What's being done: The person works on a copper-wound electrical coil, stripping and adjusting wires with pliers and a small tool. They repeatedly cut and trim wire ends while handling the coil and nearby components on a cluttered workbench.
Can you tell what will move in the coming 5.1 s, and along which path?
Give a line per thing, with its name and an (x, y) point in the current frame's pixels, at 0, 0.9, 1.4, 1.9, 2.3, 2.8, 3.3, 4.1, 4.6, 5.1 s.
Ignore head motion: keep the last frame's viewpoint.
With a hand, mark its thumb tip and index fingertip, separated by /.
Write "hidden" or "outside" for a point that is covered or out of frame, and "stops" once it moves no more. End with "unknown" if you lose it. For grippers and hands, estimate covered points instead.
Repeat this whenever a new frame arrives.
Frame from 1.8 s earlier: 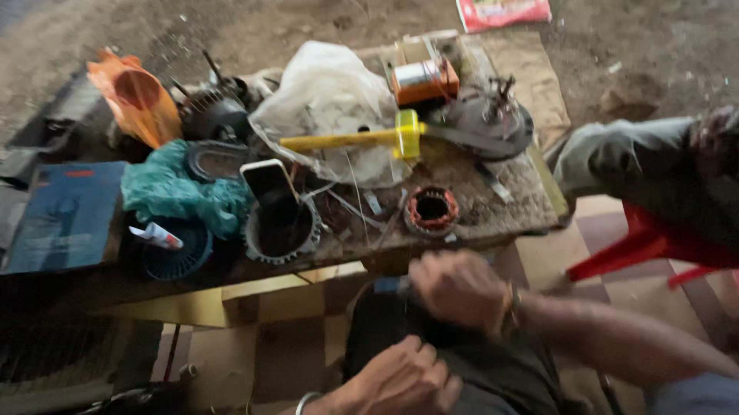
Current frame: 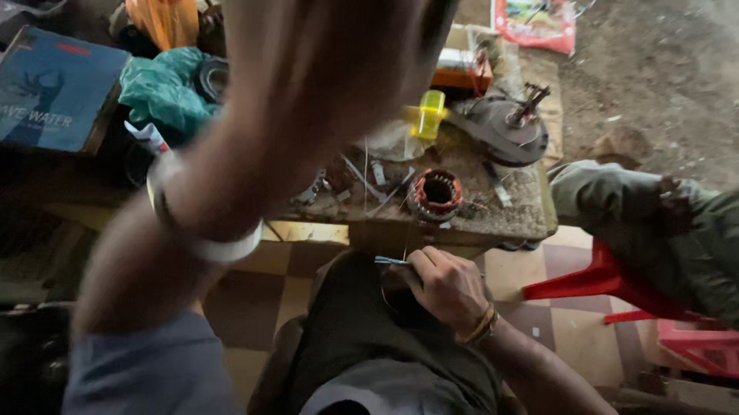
blue-handled scissors: (398, 262) (394, 262) (440, 259) (408, 256) (396, 269) (395, 268) (403, 252) (430, 238) (424, 248) (435, 261)
thin copper lead wire: (408, 237) (391, 234) (402, 251) (401, 273) (406, 253) (405, 248) (403, 269) (395, 267) (402, 237) (428, 246)
left hand: (474, 71)/(425, 55) (339, 269)/(353, 292) (409, 328)/(398, 320) (404, 338)/(394, 334) (406, 337)/(397, 333) (396, 341)/(391, 335) (401, 343)/(395, 339) (404, 348)/(384, 345) (381, 267)/(350, 231) (405, 300)/(409, 315)
right hand: (399, 270)/(417, 268) (393, 271)/(405, 262) (421, 268)/(439, 267) (415, 259)/(429, 258) (419, 257)/(424, 260) (416, 261)/(423, 266) (405, 266)/(422, 263) (409, 251)/(410, 249) (404, 250)/(394, 251) (420, 263)/(405, 262)

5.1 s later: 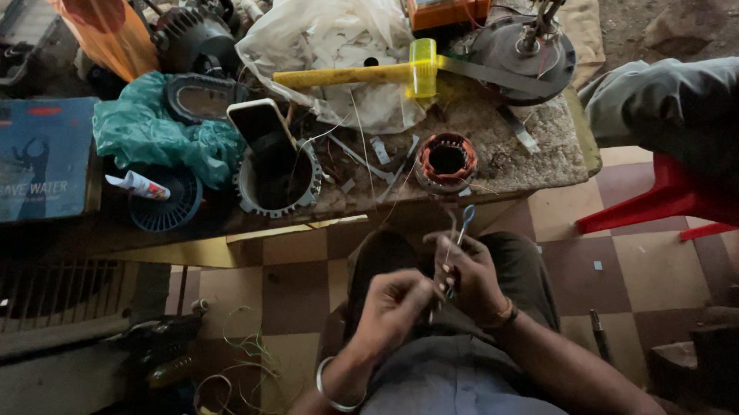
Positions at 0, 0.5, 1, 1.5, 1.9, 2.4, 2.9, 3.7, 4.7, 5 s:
blue-handled scissors: (461, 233) (466, 232) (466, 236) (488, 239) (489, 247) (429, 220) (419, 252) (418, 268) (424, 235) (433, 212)
thin copper lead wire: (448, 219) (455, 216) (449, 213) (435, 231) (426, 230) (421, 253) (421, 226) (421, 230) (425, 254) (428, 250)
left hand: (433, 284)/(441, 299) (403, 270)/(368, 237) (420, 274)/(429, 275) (309, 268)/(332, 266) (442, 309)/(423, 311) (437, 319)/(428, 321) (431, 318)/(423, 320) (432, 325)/(424, 325) (445, 327)/(429, 333) (448, 334)/(433, 337)
right hand: (444, 239)/(428, 240) (452, 243)/(440, 244) (445, 251)/(437, 251) (464, 249)/(455, 249) (463, 260)/(460, 260) (421, 231)/(450, 224) (428, 243)/(441, 242) (424, 252)/(432, 244) (424, 248)/(438, 236) (432, 230)/(446, 225)

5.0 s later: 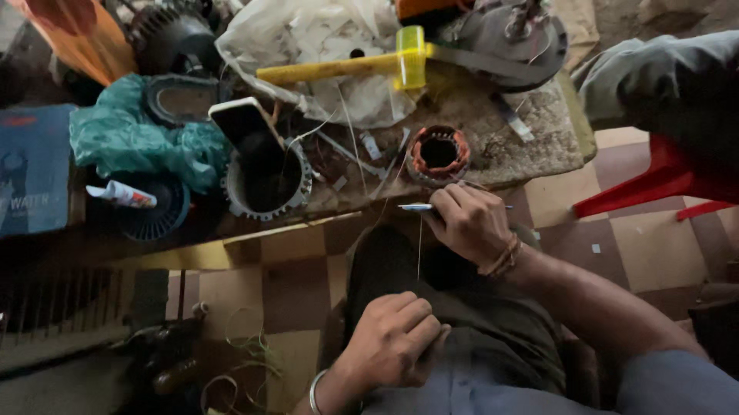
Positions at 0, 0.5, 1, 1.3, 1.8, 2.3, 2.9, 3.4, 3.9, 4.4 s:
blue-handled scissors: (425, 207) (413, 263) (421, 214) (429, 222) (456, 223) (419, 219) (411, 266) (415, 227) (416, 259) (399, 246)
thin copper lead wire: (420, 248) (417, 227) (391, 244) (383, 251) (415, 235) (415, 252) (417, 227) (418, 261) (415, 230) (398, 219)
left hand: (444, 331)/(428, 336) (403, 297)/(398, 291) (393, 300)/(378, 275) (394, 266)/(332, 246) (453, 312)/(439, 302) (433, 299)/(426, 303) (435, 311)/(426, 313) (440, 330)/(430, 335) (401, 307)/(400, 301) (389, 262)/(368, 232)
right hand: (425, 226)/(439, 220) (415, 256)/(423, 249) (403, 236)/(399, 225) (403, 237)/(394, 238) (425, 237)/(426, 227) (428, 218)/(444, 220) (427, 241)/(438, 243) (423, 227)/(444, 228) (416, 258)/(438, 252) (385, 247)/(408, 243)

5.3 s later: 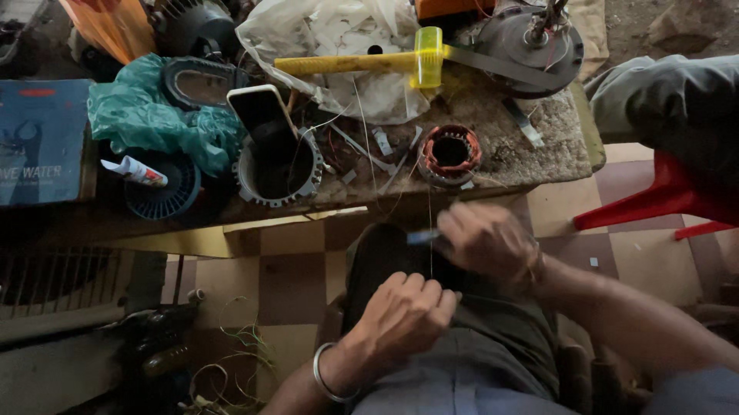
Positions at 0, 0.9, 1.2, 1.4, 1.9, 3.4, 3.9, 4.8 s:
blue-handled scissors: (431, 235) (429, 212) (419, 220) (417, 248) (419, 277) (453, 235) (426, 328) (418, 262)
thin copper lead wire: (431, 236) (432, 244) (430, 251) (430, 215) (429, 216) (423, 230) (424, 232) (418, 237)
left hand: (447, 302)/(435, 307) (436, 311)/(426, 313) (440, 305)/(427, 310) (433, 311)/(423, 311) (432, 312)/(423, 313) (412, 288)/(406, 312) (426, 243)/(413, 251) (404, 278)/(395, 317)
right hand: (433, 239)/(452, 229) (448, 206)/(456, 210) (439, 206)/(451, 207) (445, 234)/(455, 231) (437, 258)/(447, 251) (427, 252)/(427, 241) (441, 318)/(439, 298) (418, 261)/(424, 252)

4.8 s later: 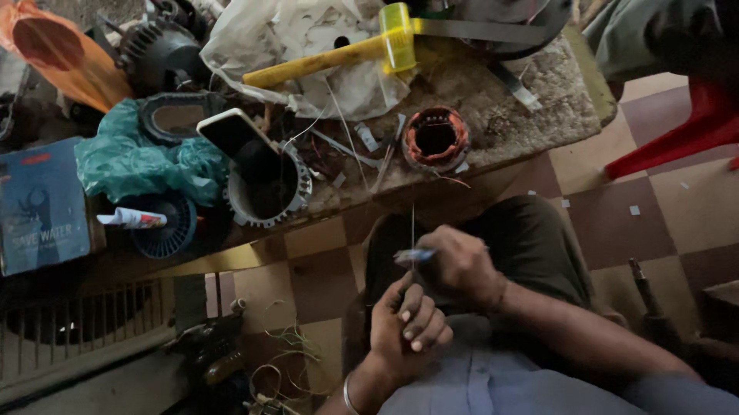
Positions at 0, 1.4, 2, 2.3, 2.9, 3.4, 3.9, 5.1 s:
blue-handled scissors: (418, 256) (440, 186) (446, 141) (458, 126) outside (501, 289) (408, 212) (415, 199)
copper-wound stator coil: (435, 139) (433, 136) (437, 123) stops
thin copper lead wire: (413, 231) (385, 240) (436, 220) (429, 219) (414, 215) (400, 212) (396, 247) (408, 250)
left hand: (406, 274)/(401, 317) (356, 315)/(371, 361) (440, 347)/(428, 360) (429, 322)/(435, 302) (441, 149)/(429, 126) (390, 246)/(381, 249) (397, 282)/(386, 287) (405, 288)/(395, 293)
right hand: (418, 255)/(423, 245) (441, 183)/(430, 145) (473, 137)/(446, 131) (494, 102)/(455, 115) (691, 164)/(692, 162) (503, 311)/(508, 309) (392, 227)/(415, 218) (409, 221)/(425, 207)

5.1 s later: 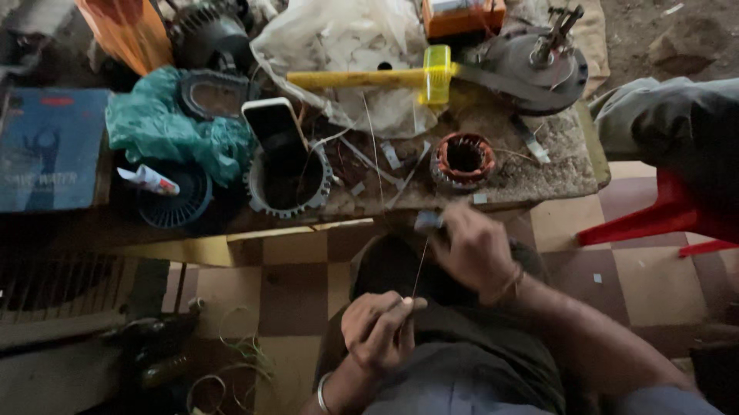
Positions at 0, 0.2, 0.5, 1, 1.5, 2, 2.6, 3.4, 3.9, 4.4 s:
blue-handled scissors: (432, 220) (430, 230) (424, 255) (433, 226) (435, 228) (422, 286) (431, 230) (468, 230) (453, 232) (446, 255)
thin copper lead wire: (420, 265) (418, 266) (424, 247) (423, 262) (426, 262) (429, 243) (425, 267) (433, 237) (428, 231) (436, 232)
left hand: (416, 299)/(408, 301) (415, 299)/(410, 299) (416, 302)/(412, 302) (419, 304)/(415, 305) (420, 309)/(424, 305) (417, 311)/(417, 307) (425, 311)/(420, 310) (423, 325)/(424, 307) (407, 260)/(413, 259) (450, 312)/(435, 314)
right hand: (422, 239)/(441, 229) (419, 243)/(439, 234) (423, 251)/(439, 240) (430, 247)/(445, 233) (426, 242)/(448, 230) (429, 279)/(441, 271) (424, 246)/(444, 235) (440, 235)/(436, 240) (432, 239)/(425, 247) (443, 264)/(455, 253)

